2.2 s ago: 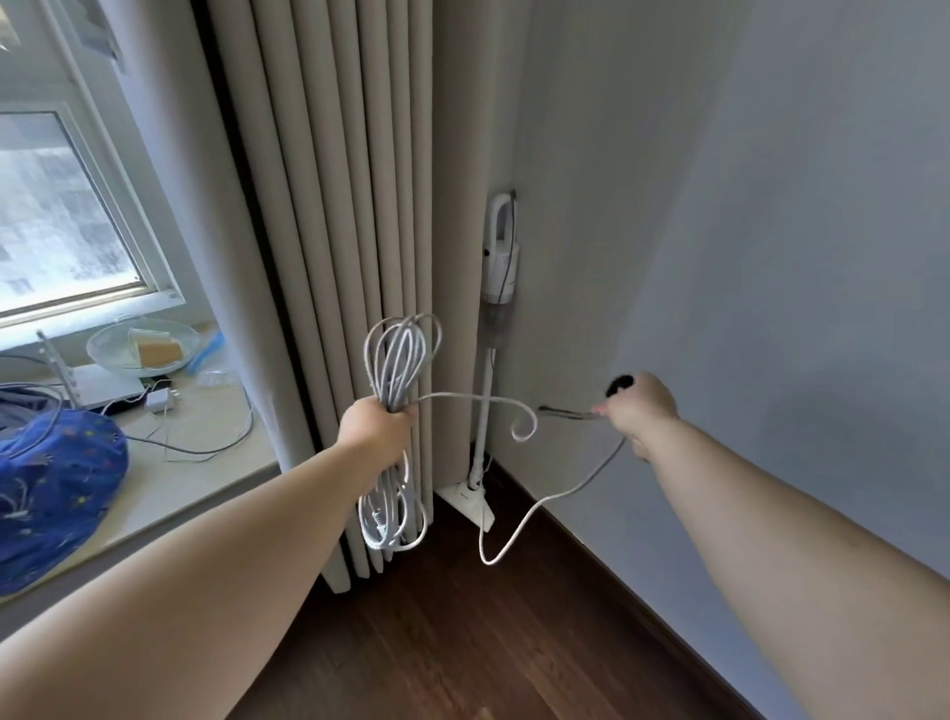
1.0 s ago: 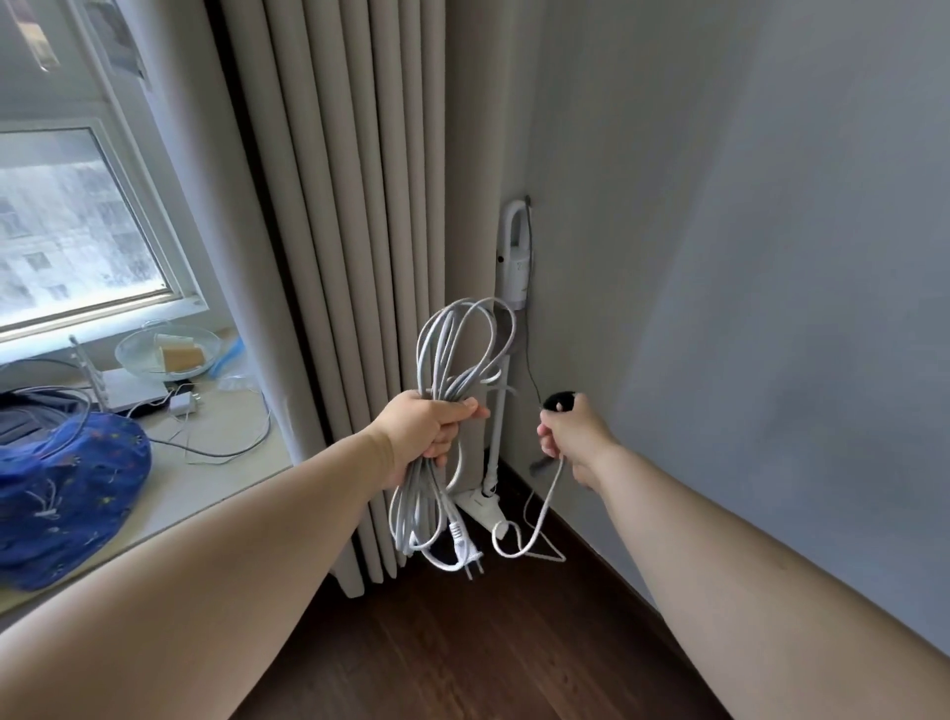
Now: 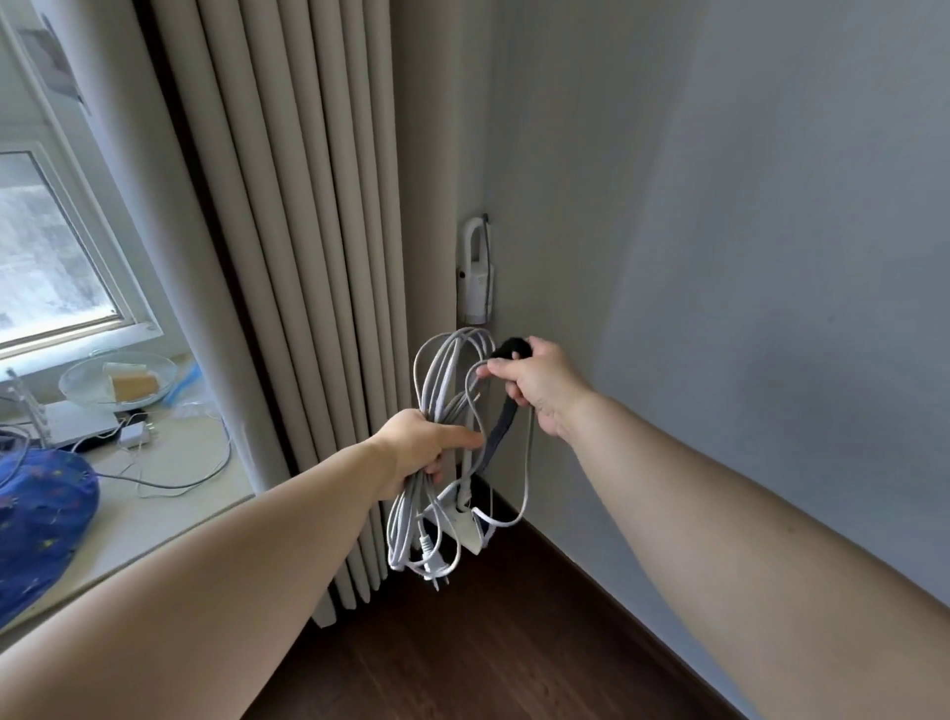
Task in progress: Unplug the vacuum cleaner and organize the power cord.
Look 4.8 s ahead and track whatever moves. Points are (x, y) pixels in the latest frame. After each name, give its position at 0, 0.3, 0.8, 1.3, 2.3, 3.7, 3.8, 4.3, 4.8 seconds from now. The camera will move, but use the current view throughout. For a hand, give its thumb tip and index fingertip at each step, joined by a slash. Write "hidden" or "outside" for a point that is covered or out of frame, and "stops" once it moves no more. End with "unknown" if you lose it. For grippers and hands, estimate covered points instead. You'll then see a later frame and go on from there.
gray-white power cord: (441, 438) (454, 434) (455, 434) (419, 442) (362, 426) (414, 435) (404, 436) (336, 430) (334, 425)
black velcro strap: (511, 353) (519, 343) (520, 354) (508, 444) (514, 438) (473, 342) (498, 361) (420, 491) (470, 418)
left hand: (485, 442)/(450, 449) (492, 425)/(481, 442) (513, 435)/(489, 432) (442, 416)/(450, 437) (389, 393)/(386, 420) (448, 414)/(443, 431) (436, 415)/(430, 432) (351, 392)/(361, 419) (361, 394)/(350, 427)
right hand: (489, 367)/(495, 357) (497, 357)/(500, 349) (495, 364)/(490, 369) (501, 412)/(498, 417) (486, 445)/(515, 425) (440, 358)/(452, 347) (476, 373)/(485, 365) (424, 517)/(409, 509) (458, 432)/(468, 418)

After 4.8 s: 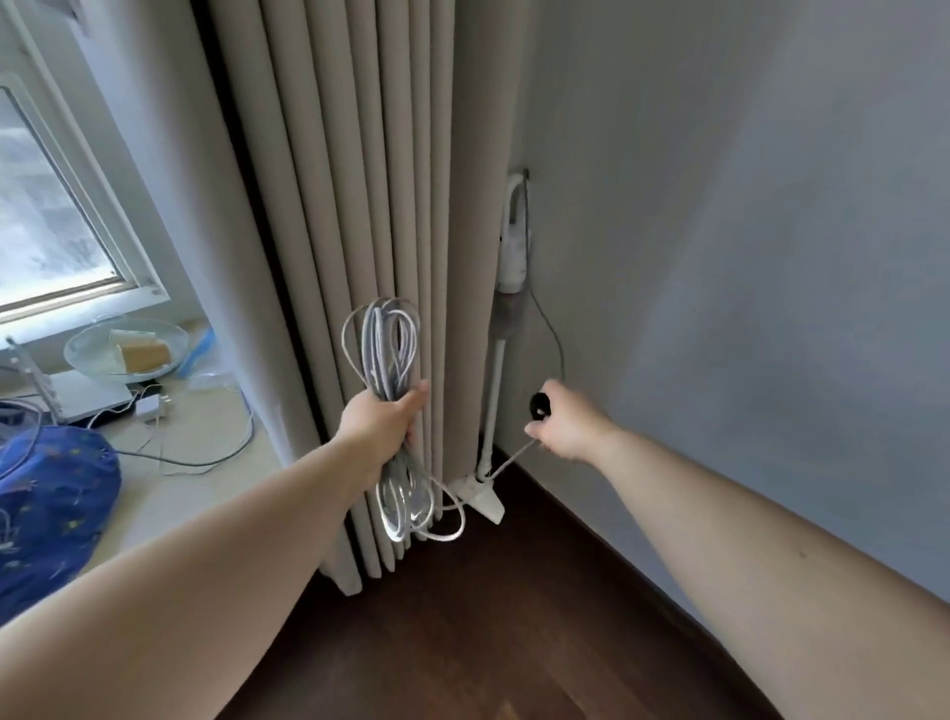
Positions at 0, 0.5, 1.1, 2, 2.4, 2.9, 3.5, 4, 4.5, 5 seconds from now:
gray-white power cord: (395, 413) (513, 401) (575, 377) (460, 303) (488, 308) (546, 291) (514, 265) (477, 262) (522, 265) (512, 267)
black velcro strap: (540, 405) (556, 316) (609, 292) (520, 324) (534, 290) (571, 278) (578, 277) (575, 267) (550, 229) (562, 234)
left hand: (426, 380)/(415, 417) (576, 374)/(527, 402) (603, 376)/(595, 372) (499, 279)/(510, 272) (517, 276)/(506, 303) (576, 267)/(571, 279) (539, 246)/(550, 257) (502, 236)/(505, 253) (542, 247)/(539, 255) (540, 253)/(538, 260)
right hand: (528, 421)/(536, 405) (543, 344)/(551, 331) (593, 311)/(595, 307) (521, 337)/(519, 336) (536, 317)/(521, 304) (554, 297)/(551, 288) (579, 287)/(576, 280) (581, 266)/(580, 266) (537, 252)/(538, 237) (559, 247)/(558, 238)

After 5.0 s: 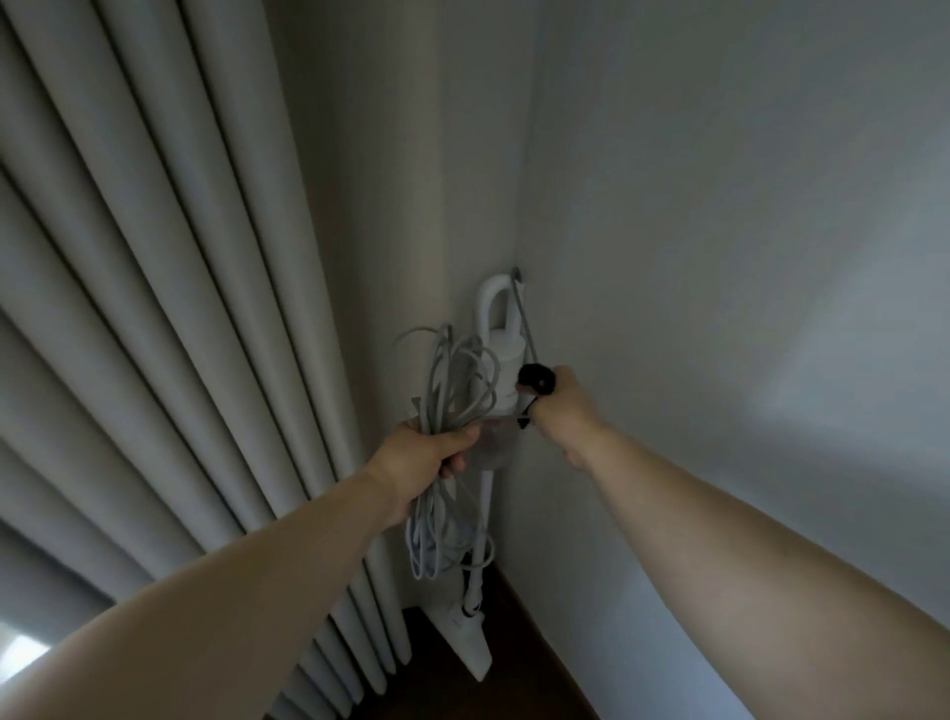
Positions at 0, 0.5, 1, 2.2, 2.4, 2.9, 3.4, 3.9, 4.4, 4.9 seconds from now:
gray-white power cord: (441, 442) (426, 453) (474, 410) (499, 359) (505, 363) (526, 351) (496, 347) (490, 334) (488, 331) (449, 350)
black velcro strap: (536, 382) (490, 349) (534, 367) (609, 315) (623, 347) (570, 344) (557, 366) (546, 380) (568, 347) (566, 304)
left hand: (477, 435)/(466, 454) (456, 431)/(456, 448) (500, 363)/(502, 398) (512, 326)/(520, 343) (518, 331)/(526, 343) (549, 334)/(554, 346) (519, 329)/(522, 340) (510, 316)/(514, 328) (509, 312)/(511, 328) (465, 331)/(453, 344)
right hand: (528, 404)/(533, 385) (482, 357)/(494, 354) (513, 379)/(523, 362) (614, 280)/(621, 290) (598, 304)/(604, 318) (576, 303)/(579, 303) (540, 320)/(539, 348) (551, 336)/(567, 341) (551, 341)/(565, 350) (595, 320)/(568, 295)

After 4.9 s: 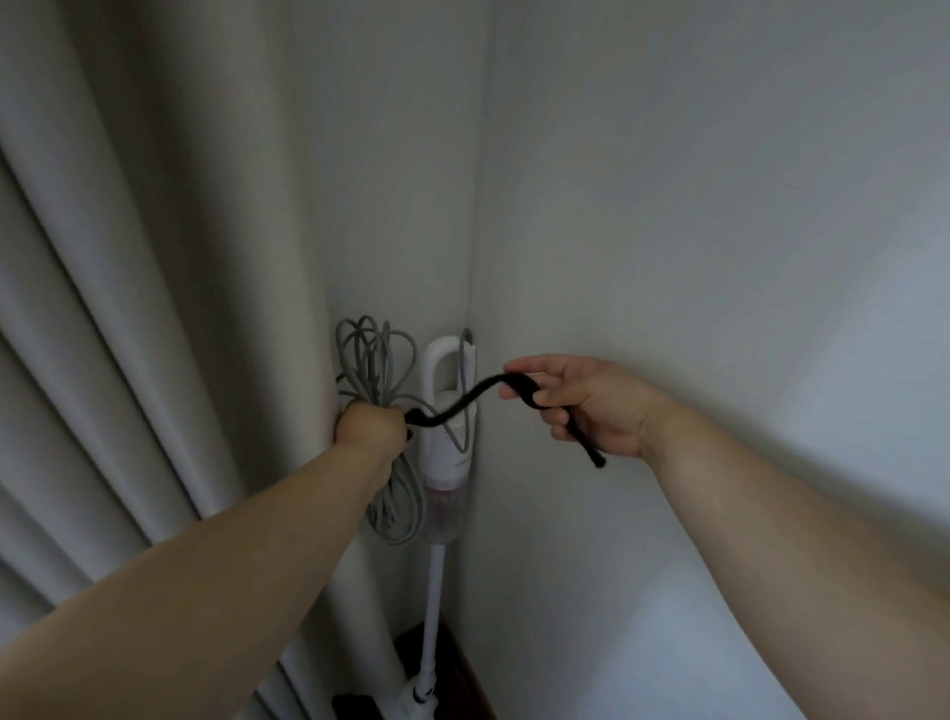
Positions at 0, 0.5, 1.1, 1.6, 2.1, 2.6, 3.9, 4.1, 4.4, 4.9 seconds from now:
gray-white power cord: (382, 423) (418, 429) (440, 436) (437, 428) (437, 425) (421, 413) (435, 403) (450, 403) (458, 413) (485, 421)
black velcro strap: (508, 380) (520, 372) (496, 416) (490, 450) (521, 337) (471, 428) (457, 398) (465, 407) (478, 403) (451, 436)
left hand: (399, 403)/(388, 414) (440, 407)/(435, 414) (470, 411)/(479, 419) (457, 397)/(473, 406) (457, 397)/(468, 403) (448, 395)/(452, 396) (447, 378)/(453, 386) (454, 398)/(466, 393) (477, 397)/(471, 397) (446, 429)/(457, 437)
right hand: (533, 405)/(504, 375) (557, 347)/(552, 344) (511, 411)/(483, 401) (501, 423)/(486, 428) (573, 329)/(559, 308) (493, 411)/(465, 416) (468, 402)/(481, 413) (443, 457)/(449, 437) (444, 433)/(445, 422) (460, 427)/(454, 417)

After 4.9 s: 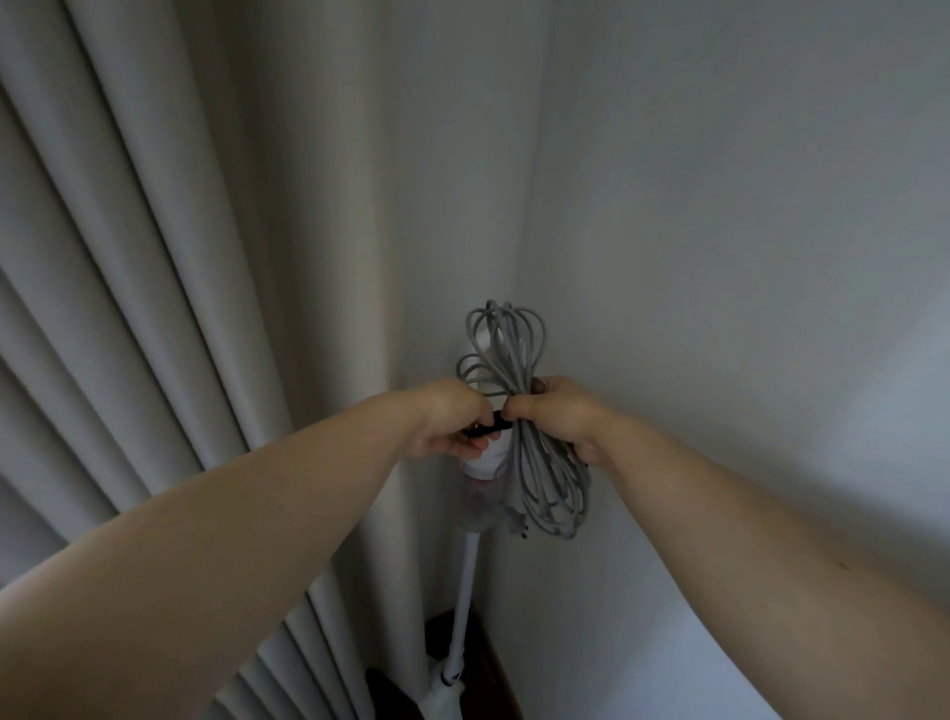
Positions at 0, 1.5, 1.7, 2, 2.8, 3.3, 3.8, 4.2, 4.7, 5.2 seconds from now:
gray-white power cord: (525, 413) (478, 416) (476, 424) (477, 422) (492, 420) (494, 416) (514, 399) (518, 398) (530, 404) (537, 419)
black velcro strap: (491, 425) (505, 424) (514, 418) (524, 415) (524, 381) (517, 384) (535, 397) (525, 370) (532, 392) (537, 403)
left hand: (487, 417)/(497, 425) (485, 407)/(475, 386) (481, 413)/(471, 392) (476, 412)/(472, 393) (494, 405)/(485, 392) (492, 422)/(515, 402) (524, 386)/(533, 377) (516, 372)/(505, 368) (530, 385)/(529, 400) (525, 402)/(533, 424)
right hand: (501, 416)/(495, 406) (498, 358)/(455, 395) (507, 400)/(494, 412) (560, 429)/(547, 425) (515, 376)/(517, 379) (511, 402)/(499, 376) (513, 370)/(526, 372) (508, 404)/(520, 369) (532, 412)/(513, 396) (530, 399)/(509, 401)

